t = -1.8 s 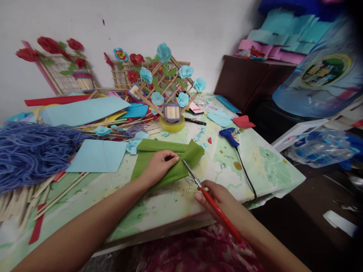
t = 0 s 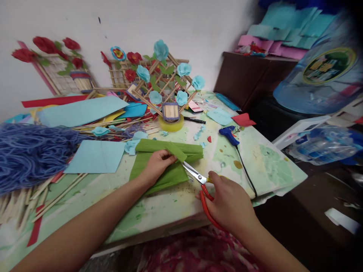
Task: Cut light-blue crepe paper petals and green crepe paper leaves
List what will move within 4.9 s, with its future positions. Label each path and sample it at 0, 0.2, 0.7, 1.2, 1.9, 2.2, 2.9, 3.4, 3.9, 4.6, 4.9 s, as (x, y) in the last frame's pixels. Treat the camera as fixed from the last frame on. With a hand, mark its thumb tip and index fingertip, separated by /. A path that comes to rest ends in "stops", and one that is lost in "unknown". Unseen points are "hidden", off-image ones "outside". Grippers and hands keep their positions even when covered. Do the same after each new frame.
scissors with red and yellow handles: (204, 184) (203, 183) (202, 182) (203, 182) (217, 167) (218, 154) stops
large green crepe paper sheet: (164, 165) (164, 165) (163, 164) (163, 164) (165, 168) (167, 168) (164, 170) (149, 139) (82, 111) (82, 125) (82, 125)
small green crepe paper piece: hidden hidden hidden (184, 159) (184, 159) (184, 159) (174, 151) (214, 135) (199, 142) (182, 157) (179, 152)
left hand: (180, 157)/(178, 158) (181, 158)/(180, 158) (180, 159)/(182, 158) (175, 151)/(178, 155) (175, 154)/(176, 155) (171, 156)/(171, 144) (168, 159)/(170, 154) (134, 135)/(146, 126) (80, 104)/(74, 103) (178, 183)/(180, 172) (168, 169)/(167, 155)
right hand: (205, 190)/(209, 182) (203, 188)/(208, 180) (202, 186)/(206, 178) (202, 187)/(208, 185) (213, 171)/(222, 164) (219, 158)/(225, 157) (183, 146)/(187, 149) (207, 133)/(203, 132) (188, 145)/(186, 143) (185, 163)/(179, 160) (188, 159)/(181, 158)

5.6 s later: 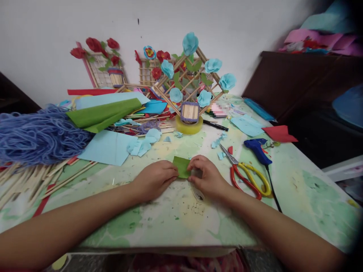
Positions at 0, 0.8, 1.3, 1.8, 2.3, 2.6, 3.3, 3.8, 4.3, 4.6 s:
small green crepe paper piece: (181, 167) (182, 182) (184, 178) (185, 176) (184, 178) (184, 177) (184, 169) (186, 176) (180, 183) (181, 185)
left hand: (176, 177)/(180, 178) (168, 176)/(177, 183) (170, 182)/(179, 178) (181, 184)/(178, 184) (177, 185)/(176, 183) (176, 182)/(175, 183) (173, 171)/(174, 171) (171, 163)/(178, 158) (180, 179)/(180, 164) (182, 182)/(181, 166)
right hand: (191, 177)/(188, 171) (198, 182)/(183, 181) (201, 181)/(191, 179) (193, 179)/(183, 181) (189, 187)/(187, 181) (195, 181)/(189, 182) (193, 171)/(192, 174) (198, 169)/(189, 176) (194, 176)/(187, 168) (188, 173)/(197, 183)

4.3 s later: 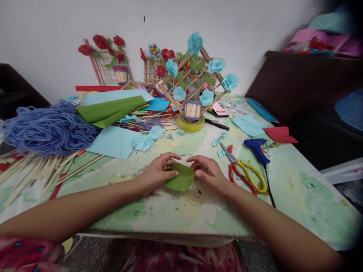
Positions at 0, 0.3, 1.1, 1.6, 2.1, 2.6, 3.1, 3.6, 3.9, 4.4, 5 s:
scissors with red and yellow handles: (240, 167) (240, 167) (240, 167) (235, 163) (235, 162) (202, 146) (194, 163) (193, 164) (199, 159) (208, 152) (212, 152)
small green crepe paper piece: (180, 177) (182, 178) (181, 177) (169, 162) (167, 162) (166, 159) (163, 155) (164, 156) (165, 155) (172, 178) (174, 172)
left hand: (181, 173)/(181, 159) (183, 176)/(182, 162) (183, 176)/(182, 165) (172, 158)/(168, 153) (168, 151)/(170, 153) (169, 154)/(165, 151) (165, 147)/(167, 145) (167, 149)/(166, 148) (166, 148)/(165, 148) (174, 171)/(180, 153) (176, 176)/(182, 156)
right hand: (194, 170)/(188, 163) (189, 168)/(197, 178) (194, 164)/(196, 167) (233, 165)/(236, 158) (232, 165)/(242, 161) (193, 154)/(197, 141) (186, 175)/(188, 151) (185, 176)/(187, 153) (192, 170)/(192, 148) (207, 158)/(205, 140) (186, 177)/(184, 182)

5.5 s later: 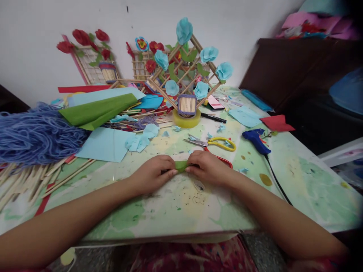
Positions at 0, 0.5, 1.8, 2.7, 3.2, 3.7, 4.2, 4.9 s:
left hand: (177, 172)/(177, 176) (176, 162)/(169, 168) (175, 172)/(177, 174) (173, 171)/(171, 170) (173, 172)/(172, 172) (171, 170)/(171, 170) (171, 170)/(172, 163) (173, 170)/(178, 166)
right hand: (186, 169)/(190, 172) (187, 162)/(192, 168) (185, 173)/(191, 175) (183, 162)/(188, 164) (184, 165)/(184, 164) (186, 167)/(183, 166) (189, 168)/(177, 168) (188, 165)/(182, 163)

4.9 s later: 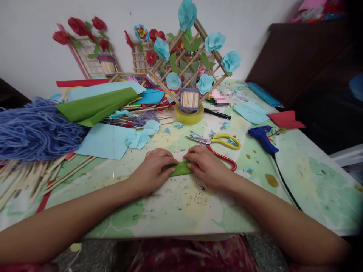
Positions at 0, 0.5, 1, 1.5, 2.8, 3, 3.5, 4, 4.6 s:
small green crepe paper piece: (181, 168) (181, 168) (181, 169) (180, 168) (177, 162) (179, 162) (180, 160) (181, 160) (211, 132)
left hand: (174, 169)/(179, 164) (174, 169)/(179, 164) (174, 169)/(179, 164) (174, 169)/(179, 161) (183, 169)/(175, 173) (184, 172)/(172, 177) (182, 172)/(175, 178) stops
right hand: (189, 164)/(183, 161) (191, 165)/(186, 161) (189, 162)/(188, 164) (188, 161)/(188, 163) (181, 163)/(185, 169) (182, 162)/(185, 167) (181, 165)/(191, 176) (186, 161)/(191, 173) (211, 135)/(212, 147)

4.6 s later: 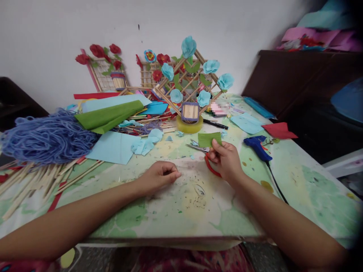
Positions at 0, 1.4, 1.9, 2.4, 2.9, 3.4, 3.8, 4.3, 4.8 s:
small green crepe paper piece: (209, 140) (186, 169) (181, 168) (178, 168) (178, 170) (165, 152) (163, 149) (161, 147) (160, 145)
left hand: (182, 175)/(174, 181) (176, 165)/(172, 173) (179, 168)/(176, 172) (182, 175)/(181, 171) (181, 174)/(179, 173) (167, 152)/(169, 150) (165, 149)/(166, 149) (162, 147)/(163, 146) (162, 146)/(162, 144)
right hand: (208, 142)/(210, 154) (188, 164)/(191, 168) (187, 166)/(189, 171) (185, 167)/(186, 170) (187, 168)/(186, 171) (208, 161)/(211, 160) (217, 159)/(215, 149) (212, 156)/(215, 140) (198, 162)/(202, 142)

